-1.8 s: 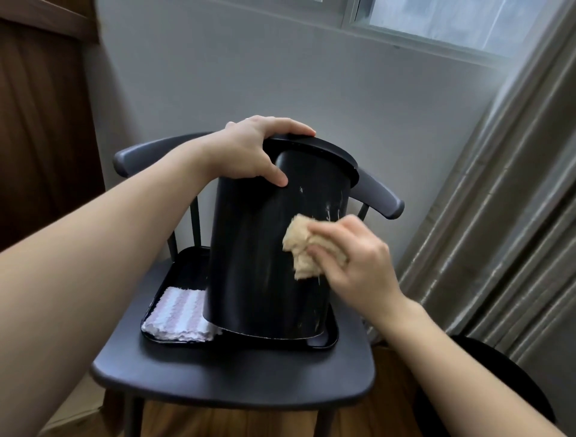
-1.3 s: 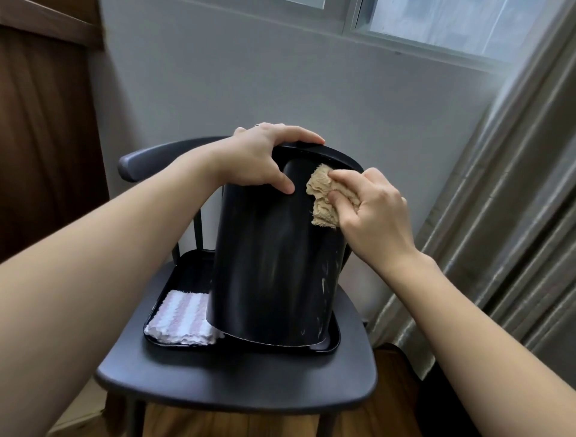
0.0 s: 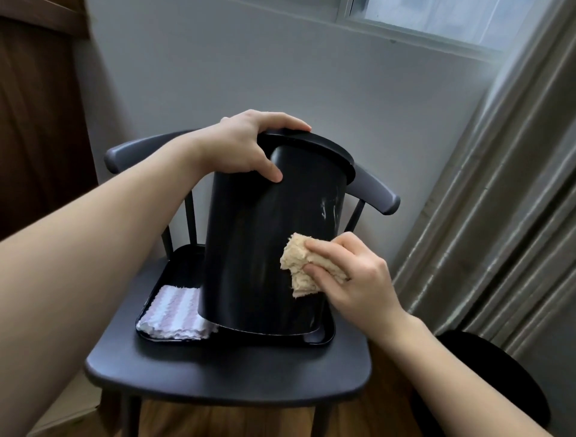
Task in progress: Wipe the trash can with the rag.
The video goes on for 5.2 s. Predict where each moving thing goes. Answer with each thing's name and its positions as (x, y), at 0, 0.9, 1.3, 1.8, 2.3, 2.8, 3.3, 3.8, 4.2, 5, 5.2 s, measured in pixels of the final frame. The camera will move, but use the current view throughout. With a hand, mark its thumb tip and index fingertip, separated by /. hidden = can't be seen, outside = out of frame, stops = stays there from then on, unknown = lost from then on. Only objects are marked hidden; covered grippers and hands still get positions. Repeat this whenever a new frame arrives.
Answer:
black trash can: (271, 236) (271, 231) (273, 236) (283, 238) (283, 243) (281, 244) (280, 244) (279, 242) (277, 241) stops
beige rag: (306, 264) (300, 320) (301, 319) (304, 321) (311, 229) (320, 174) (317, 219) (306, 258) (301, 276) (313, 252) (297, 327)
left hand: (280, 181)/(313, 131) (275, 172)/(304, 130) (316, 185)/(328, 130) (305, 183)/(325, 129) (304, 177)/(329, 129) (297, 173)/(329, 130) (294, 172)/(326, 129) (291, 175)/(323, 130) (288, 176)/(320, 132) stops
right hand: (309, 265)/(309, 242) (303, 318)/(303, 295) (301, 318)/(302, 292) (304, 321)/(303, 296) (310, 228)/(313, 210) (320, 163)/(320, 149) (318, 211)/(317, 194) (310, 251)/(309, 234) (305, 272)/(303, 256) (316, 250)/(318, 233) (300, 324)/(296, 303)

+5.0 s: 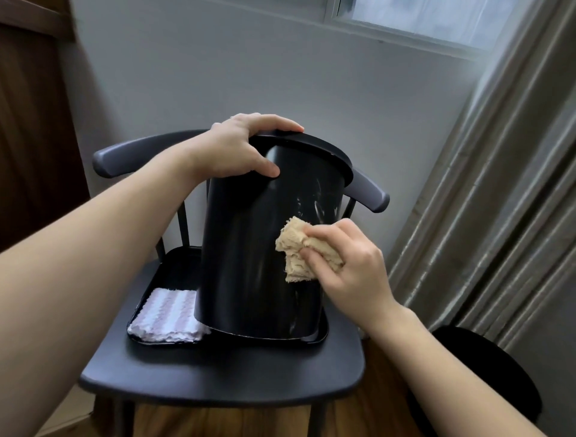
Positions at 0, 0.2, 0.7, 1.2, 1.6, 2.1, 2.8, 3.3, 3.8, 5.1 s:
beige rag: (302, 250) (288, 325) (288, 336) (295, 313) (293, 315) (293, 252) (287, 263) (292, 242) (288, 260) (298, 314)
left hand: (276, 174)/(304, 128) (275, 175)/(303, 129) (276, 176)/(304, 131) (274, 162)/(292, 130) (296, 174)/(322, 128) (296, 174)/(321, 129) (285, 175)/(315, 129) (285, 171)/(320, 130) (283, 173)/(317, 131) (284, 165)/(308, 123)
right hand: (305, 248)/(307, 231) (291, 322)/(286, 302) (290, 329)/(287, 310) (297, 310)/(299, 288) (293, 318)/(297, 293) (294, 253)/(297, 232) (289, 261)/(286, 244) (294, 239)/(289, 223) (293, 260)/(292, 242) (297, 318)/(307, 295)

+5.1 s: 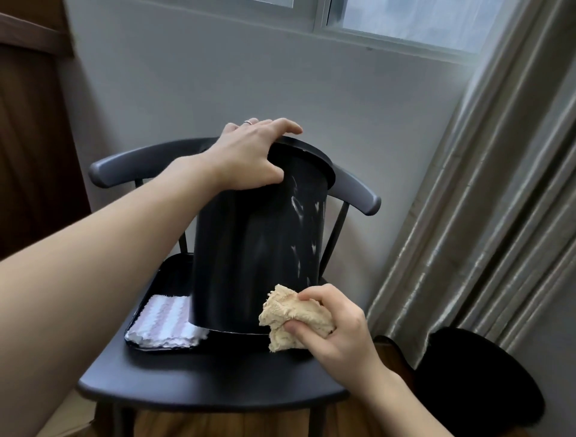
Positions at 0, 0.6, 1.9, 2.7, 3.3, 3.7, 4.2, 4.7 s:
black trash can: (259, 238) (270, 241) (272, 246) (272, 245) (271, 246) (269, 245) stops
beige rag: (290, 317) (289, 318) (307, 216) (309, 194) (305, 210) (295, 232) (294, 276) (289, 302)
left hand: (274, 171)/(297, 130) (280, 178)/(309, 133) (281, 181)/(322, 144) (285, 185)/(320, 145) (279, 182)/(318, 144) (276, 183)/(315, 145) (275, 181)/(313, 143) (268, 179)/(305, 142)
right hand: (289, 321)/(299, 299) (288, 319)/(289, 295) (305, 216)/(305, 199) (308, 188)/(308, 172) (303, 205)/(301, 188) (297, 232)/(295, 215) (298, 276)/(296, 258) (291, 299)/(290, 281)

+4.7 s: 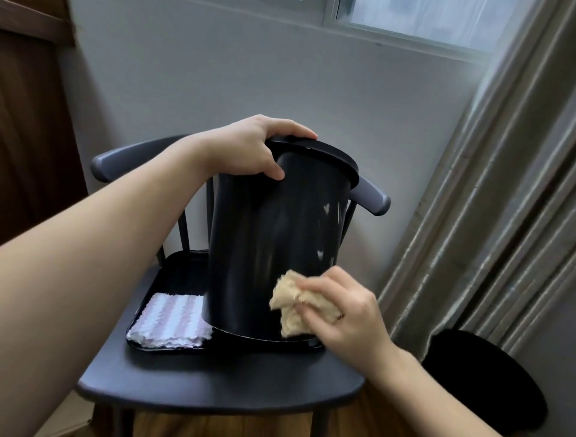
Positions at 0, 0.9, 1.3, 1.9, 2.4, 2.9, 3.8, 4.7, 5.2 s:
black trash can: (275, 241) (275, 240) (276, 237) (273, 241) (271, 245) (268, 246) (270, 252) (269, 248) (271, 247)
beige rag: (298, 304) (303, 316) (309, 319) (338, 253) (330, 185) (341, 207) (365, 190) (336, 219) (329, 192)
left hand: (278, 176)/(317, 138) (278, 176)/(318, 138) (276, 175)/(314, 139) (298, 180)/(326, 131) (295, 183)/(322, 136) (290, 183)/(318, 135) (299, 188)/(328, 140) (297, 186)/(325, 137) (297, 187)/(329, 141)
right hand: (300, 301)/(299, 283) (303, 314)/(307, 299) (311, 315)/(315, 299) (339, 251)/(353, 244) (321, 190)/(328, 187) (343, 199)/(348, 192) (368, 195)/(380, 185) (323, 212)/(341, 194) (326, 191)/(329, 177)

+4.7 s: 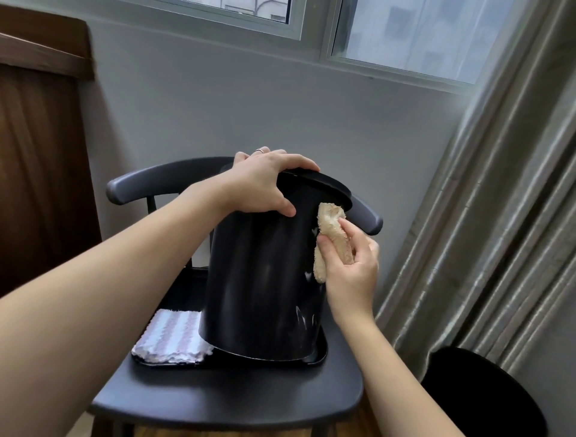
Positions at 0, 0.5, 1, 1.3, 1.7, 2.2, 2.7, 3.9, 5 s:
beige rag: (330, 240) (324, 215) (330, 211) (327, 206) (313, 214) (309, 210) (311, 206) (286, 279) (280, 325)
left hand: (295, 210)/(320, 166) (295, 210)/(324, 169) (304, 205)/(314, 170) (298, 208)/(330, 171) (288, 207)/(324, 170) (287, 208)/(321, 168) (288, 209)/(322, 169) (282, 205)/(319, 166) (287, 210)/(318, 168)
right hand: (319, 234)/(335, 217) (321, 215)/(324, 202) (322, 210)/(334, 194) (322, 205)/(329, 189) (314, 222)/(319, 200) (309, 219)/(315, 197) (308, 212)/(317, 191) (293, 290)/(291, 270) (288, 334)/(284, 313)

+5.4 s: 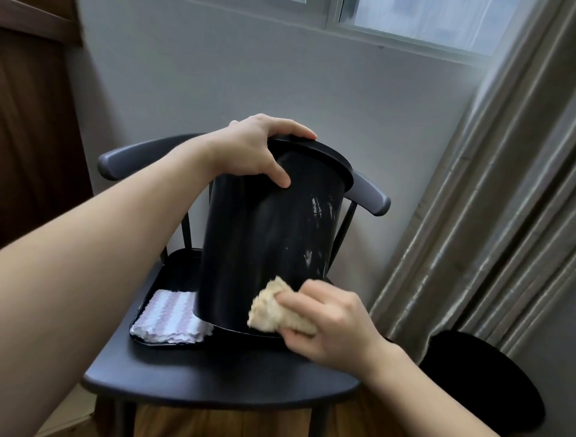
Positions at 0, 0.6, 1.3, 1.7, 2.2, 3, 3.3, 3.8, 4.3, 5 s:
beige rag: (276, 308) (281, 313) (297, 274) (283, 318) (286, 318) (292, 257) (306, 178) (296, 256) (291, 292) (305, 236)
left hand: (290, 186)/(320, 138) (293, 188)/(324, 139) (293, 189)/(324, 141) (288, 185)/(316, 139) (297, 187)/(321, 133) (289, 183)/(327, 139) (289, 180)/(328, 142) (280, 178)/(323, 141) (284, 184)/(324, 140) (288, 187)/(322, 142)
right hand: (283, 317)/(281, 297) (289, 317)/(287, 297) (299, 283)/(305, 261) (285, 326)/(288, 302) (288, 329)/(291, 302) (299, 267)/(299, 246) (308, 187)/(312, 161) (304, 264)/(301, 241) (298, 305)/(295, 280) (306, 249)/(312, 223)

